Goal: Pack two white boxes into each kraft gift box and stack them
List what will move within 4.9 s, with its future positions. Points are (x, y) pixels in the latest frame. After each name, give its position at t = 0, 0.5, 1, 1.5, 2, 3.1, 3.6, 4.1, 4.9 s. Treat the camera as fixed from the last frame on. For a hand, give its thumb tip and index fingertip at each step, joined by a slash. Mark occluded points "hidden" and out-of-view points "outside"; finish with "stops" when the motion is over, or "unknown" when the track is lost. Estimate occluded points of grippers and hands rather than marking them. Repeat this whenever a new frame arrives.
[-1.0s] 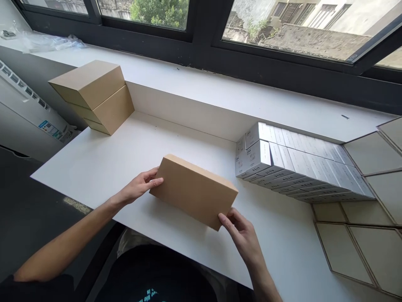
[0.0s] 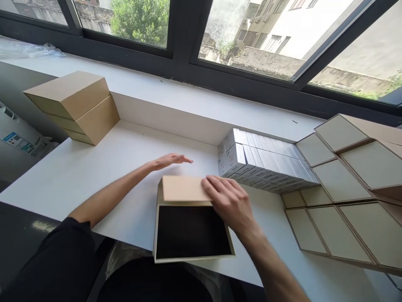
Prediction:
kraft gift box: (192, 220) (188, 201) (185, 198) (185, 194) stops
small white box: (234, 158) (234, 158) (229, 159) (200, 202) (191, 217) (198, 220) hidden hidden hidden
small white box: hidden hidden hidden (222, 163) (222, 163) (226, 166) (198, 218) (195, 218) (192, 211)
left hand: (187, 157)/(194, 165) (171, 155)/(168, 158) (165, 151)/(160, 157) (165, 150)/(162, 155) (165, 150)/(161, 156) (165, 150)/(162, 154) (172, 147)/(171, 149) stops
right hand: (213, 186)/(204, 182) (230, 151)/(234, 152) (234, 162)/(236, 155) (215, 195)/(205, 189) (187, 221)/(181, 217) (233, 172)/(233, 163) (206, 208)/(201, 209) (179, 232)/(183, 223) (224, 133)/(240, 132)

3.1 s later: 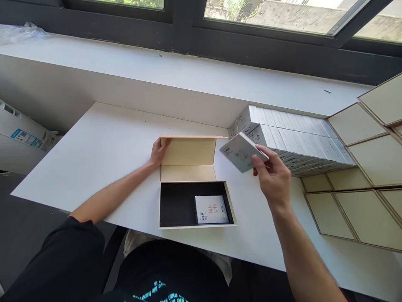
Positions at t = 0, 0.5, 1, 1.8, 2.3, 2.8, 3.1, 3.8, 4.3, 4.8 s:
kraft gift box: (193, 185) (193, 181) (192, 180) (193, 182) (193, 182) (193, 174) (192, 176) (195, 175) (191, 176) (190, 178)
small white box: (242, 152) (210, 211) (207, 211) stops
small white box: (245, 119) (245, 119) (245, 119) (246, 120) (212, 130) (175, 203) (175, 194) (181, 186) (173, 202) (169, 204)
left hand: (171, 138)/(168, 143) (177, 134)/(177, 136) (177, 134)/(176, 136) (177, 133)/(175, 139) (178, 132)/(176, 137) (177, 132)/(173, 139) (177, 132)/(176, 137) (176, 132)/(173, 137) (176, 132)/(175, 137) (177, 133)/(172, 140)
right hand: (250, 158)/(249, 148) (218, 198)/(213, 199) (191, 223)/(195, 213) (237, 113)/(257, 110) (215, 128)/(212, 120) (169, 189)/(160, 194) (168, 202)/(176, 180) (176, 199)/(175, 175) (174, 201)/(172, 191) (172, 199)/(168, 193)

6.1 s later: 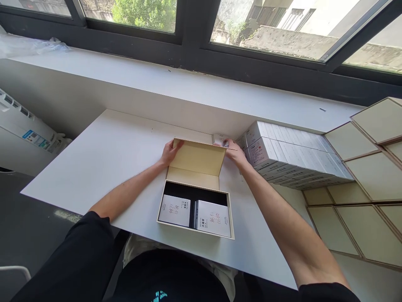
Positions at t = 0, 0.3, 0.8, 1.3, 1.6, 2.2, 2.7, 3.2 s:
kraft gift box: (196, 190) (196, 189) (195, 185) (194, 185) (194, 185) (195, 185) (202, 221) (165, 173)
small white box: (221, 141) (221, 142) (203, 189) (173, 211) (175, 211) (175, 211) hidden hidden
left hand: (184, 141)/(179, 147) (184, 141)/(180, 146) (184, 140)/(181, 146) (183, 140)/(181, 144) (182, 141)/(181, 143) (181, 141)/(180, 144) (183, 189)/(193, 194) (159, 191)/(165, 168)
right hand: (218, 145)/(224, 142) (220, 145)/(225, 139) (213, 206)/(209, 185) (168, 236)/(166, 206) (205, 211)/(194, 200) (192, 215)/(194, 216) (272, 220)/(256, 223) (259, 214)/(248, 220)

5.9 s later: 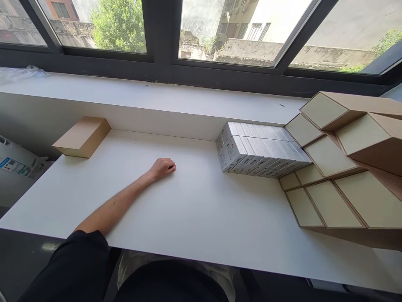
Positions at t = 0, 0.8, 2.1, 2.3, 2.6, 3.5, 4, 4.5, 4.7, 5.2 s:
kraft gift box: (372, 139) (276, 177) (186, 204) (186, 203) (182, 186) (179, 178) stops
small white box: (233, 148) (233, 148) (233, 148) (233, 148) (233, 148) (195, 180) (186, 195) stops
left hand: (173, 165)/(167, 171) (176, 163)/(180, 171) (149, 183)/(154, 186) (156, 194)/(153, 182) (160, 167)/(157, 166) (158, 144)/(155, 151) stops

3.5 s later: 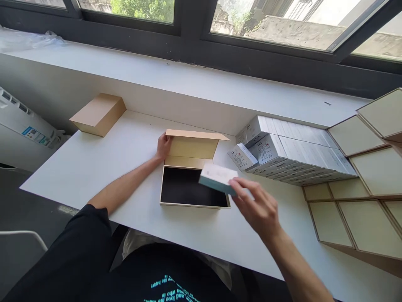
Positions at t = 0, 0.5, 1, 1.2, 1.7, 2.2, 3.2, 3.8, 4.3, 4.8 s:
small white box: (219, 179) (206, 193) (209, 195) (209, 197) (209, 197) (209, 197) hidden hidden hidden hidden
small white box: (242, 157) (242, 157) (242, 157) (240, 155) (239, 155) (210, 188) (211, 194) stops
small white box: (254, 128) (254, 128) (254, 128) (254, 128) (254, 128) (254, 128) (254, 128) (256, 129) (252, 127) (180, 188)
right hand: (240, 189)/(231, 181) (212, 203)/(207, 195) (195, 194)/(194, 188) (236, 159)/(231, 153) (244, 162)/(245, 152) (217, 204)/(208, 203) (189, 195)/(194, 195) (255, 127)/(274, 126) (255, 126)/(267, 121) (173, 187)/(169, 185)

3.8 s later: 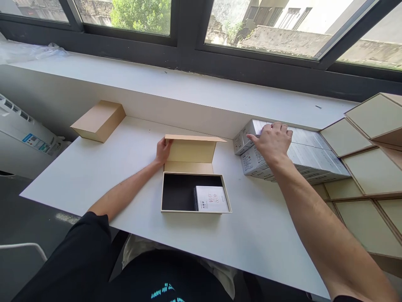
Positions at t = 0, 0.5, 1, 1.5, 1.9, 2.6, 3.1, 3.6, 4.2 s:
small white box: (251, 133) (247, 131) (179, 191) (175, 190) (176, 198) stops
small white box: (239, 145) (239, 145) (239, 145) (239, 145) (239, 145) (239, 145) (239, 142) (233, 147) (230, 157)
right hand: (250, 130)/(268, 129) (249, 129)/(261, 124) (172, 190)/(168, 189) (168, 196)/(165, 192) (178, 192)/(175, 190) (185, 194)/(171, 188) (238, 143)/(239, 135) (223, 148)/(230, 139) (224, 170)/(232, 152)

